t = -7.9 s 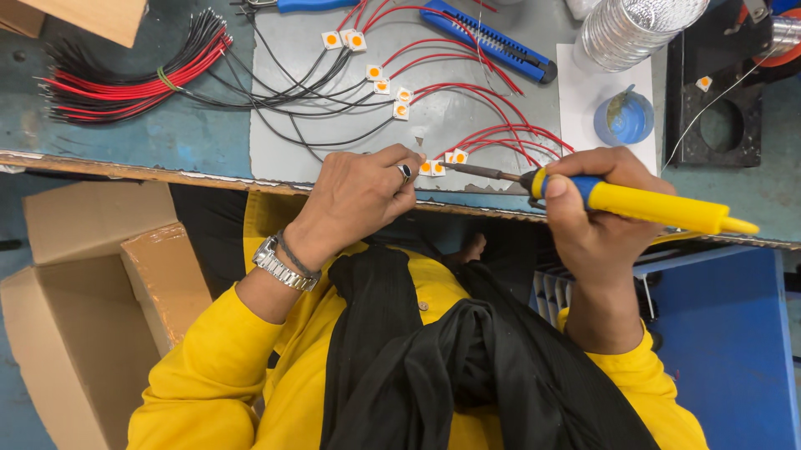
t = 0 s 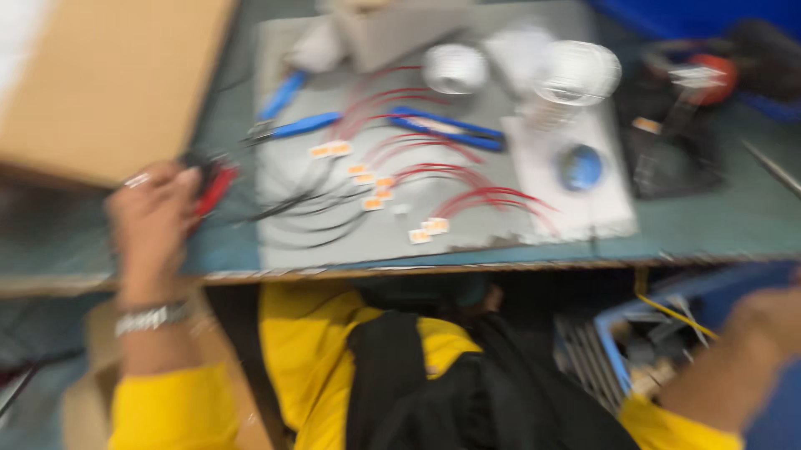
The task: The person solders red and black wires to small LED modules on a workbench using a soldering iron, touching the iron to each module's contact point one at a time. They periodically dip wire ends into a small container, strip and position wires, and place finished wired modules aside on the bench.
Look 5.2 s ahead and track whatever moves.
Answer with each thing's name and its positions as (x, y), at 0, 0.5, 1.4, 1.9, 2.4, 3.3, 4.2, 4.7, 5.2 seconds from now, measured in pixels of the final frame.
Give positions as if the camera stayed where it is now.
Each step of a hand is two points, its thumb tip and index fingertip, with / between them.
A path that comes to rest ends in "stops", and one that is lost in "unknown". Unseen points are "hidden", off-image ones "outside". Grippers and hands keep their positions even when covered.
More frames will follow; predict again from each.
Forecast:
yellow soldering iron: (782, 177) outside hidden hidden hidden hidden hidden hidden hidden
blue-handled wire cutters: (283, 115) (283, 115) (283, 115) (283, 115) (283, 115) (283, 115) (283, 115) (271, 98) (444, 221)
banded bundle of red and black wires: (208, 194) (202, 206) (148, 227) (176, 217) (186, 219) stops
small bunch of black wires: hidden hidden hidden (81, 36) (235, 311) (392, 285) (330, 276) (240, 296) (286, 281)
left hand: (196, 167)/(189, 170) (198, 173)/(188, 175) (143, 180)/(143, 181) (178, 188)/(177, 189) (214, 326)/(204, 281) (403, 286)/(405, 275) (342, 268)/(347, 261) (244, 296)/(251, 284) (302, 272)/(307, 270)
right hand: outside outside (47, 203)/(59, 176) outside (264, 285)/(269, 272) (415, 269)/(409, 227) (344, 228)/(337, 218) (192, 132)/(147, 90) (358, 212)/(335, 205)

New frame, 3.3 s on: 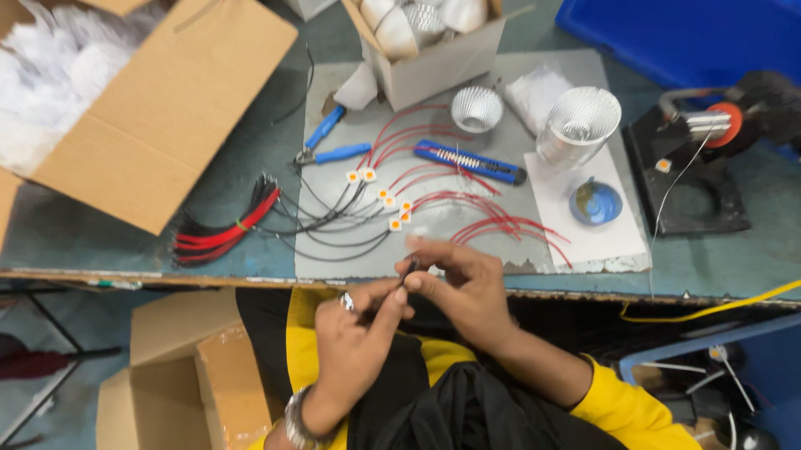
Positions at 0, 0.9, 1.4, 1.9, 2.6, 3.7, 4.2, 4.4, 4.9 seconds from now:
blue-handled wire cutters: (323, 144) (323, 144) (305, 128) (453, 245) (482, 298) (464, 320) stops
small bunch of black wires: (390, 294) (338, 284) (259, 296) (300, 286) (371, 291) (377, 302) stops
left hand: (400, 295)/(403, 286) (350, 277)/(355, 272) (262, 296)/(270, 286) (314, 278)/(319, 278) (390, 282)/(394, 281) (398, 290)/(406, 292) stops
right hand: (413, 281)/(409, 243) (353, 241)/(348, 233) (235, 154)/(204, 118) (364, 225)/(347, 221) (430, 307)/(422, 279) (422, 333)/(413, 303) stops

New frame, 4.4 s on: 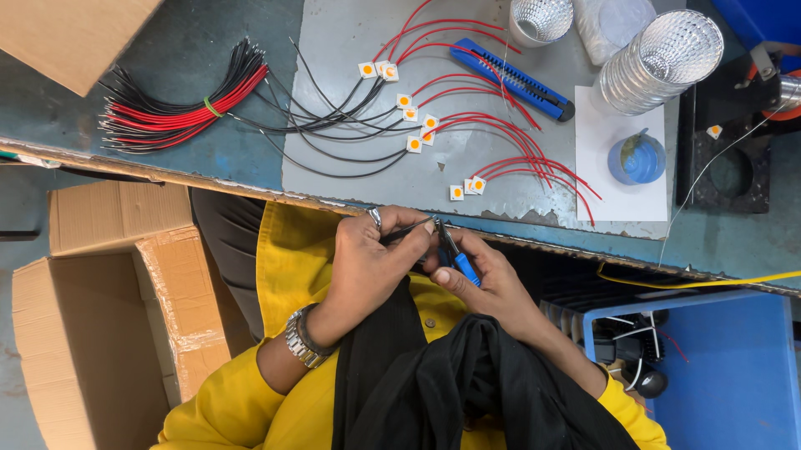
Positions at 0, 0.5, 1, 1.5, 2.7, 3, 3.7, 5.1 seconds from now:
blue-handled wire cutters: (458, 259) (458, 258) (453, 264) (461, 261) (458, 269) (459, 269) (455, 272) (293, 18)
small blue flux cup: (636, 159) (636, 159) (636, 159) (636, 159) (636, 159) (636, 159) (636, 159) (588, 166)
small bunch of black wires: (398, 235) (397, 235) (394, 239) (402, 241) (399, 250) (399, 250) (394, 253) (382, 248)
left hand: (426, 227)/(431, 226) (425, 226)/(430, 225) (421, 230)/(428, 233) (423, 235)/(421, 228) (422, 244)/(424, 236) (422, 244)/(424, 236) (417, 248)/(417, 240) (390, 254)/(387, 259)
right hand: (438, 275)/(428, 239) (436, 273)/(428, 244) (433, 273)/(430, 261) (445, 276)/(433, 253) (442, 287)/(432, 261) (440, 286)/(432, 260) (434, 286)/(430, 266) (559, 182)/(654, 137)

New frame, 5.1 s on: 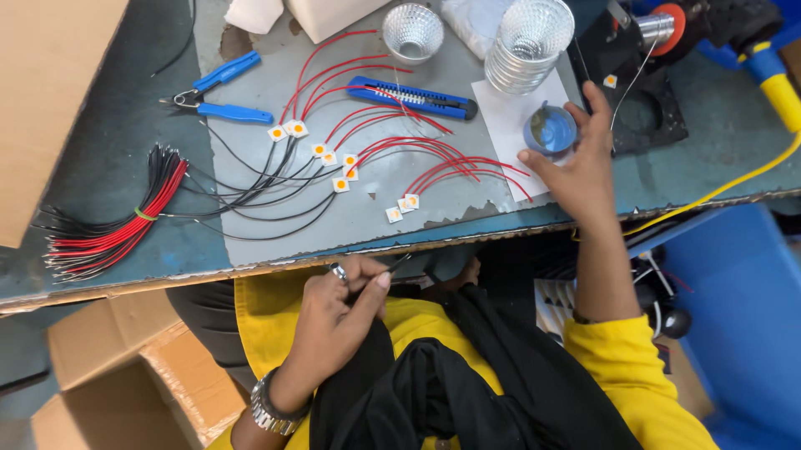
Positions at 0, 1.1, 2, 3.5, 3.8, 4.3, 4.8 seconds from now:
small blue flux cup: (551, 131) (486, 246) (500, 238) (482, 249) (482, 249) (487, 245) (496, 237)
small bunch of black wires: (374, 278) (426, 274) (436, 273) (438, 267) (439, 268) (432, 267) (431, 278)
left hand: (383, 281)/(383, 286) (444, 269)/(432, 275) (452, 269)/(443, 269) (454, 266)/(442, 269) (454, 266)/(445, 268) (446, 268)/(434, 273) (444, 273)/(440, 268)
right hand: (526, 156)/(597, 85) (467, 267)/(532, 224) (481, 254)/(558, 214) (466, 268)/(530, 222) (464, 268)/(528, 222) (471, 261)/(540, 217) (477, 268)/(570, 192)

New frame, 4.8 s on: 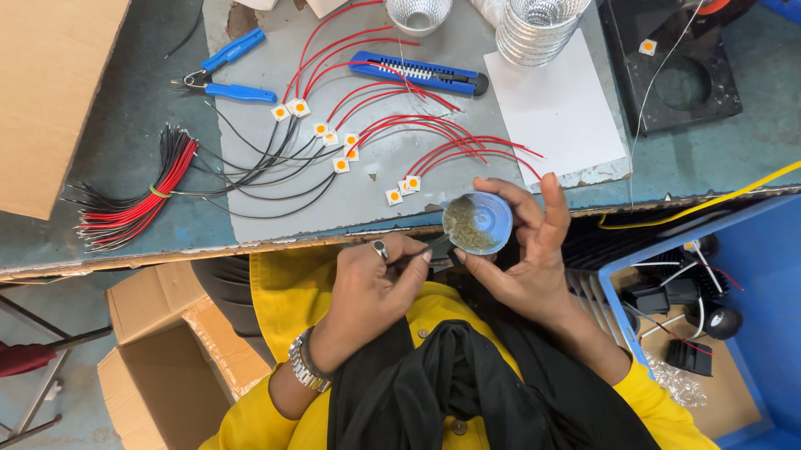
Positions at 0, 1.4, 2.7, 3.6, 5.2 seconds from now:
small blue flux cup: (477, 222) (487, 212) (487, 229) (481, 232) (601, 107)
small bunch of black wires: (411, 261) (404, 238) (429, 236) (431, 233) (343, 224)
left hand: (424, 257)/(420, 251) (416, 241)/(426, 239) (426, 244)/(426, 235) (428, 241)/(426, 233) (358, 218)/(350, 203)
right hand: (461, 253)/(549, 176) (471, 240)/(562, 167) (471, 252)/(550, 188) (467, 252)/(532, 198) outside

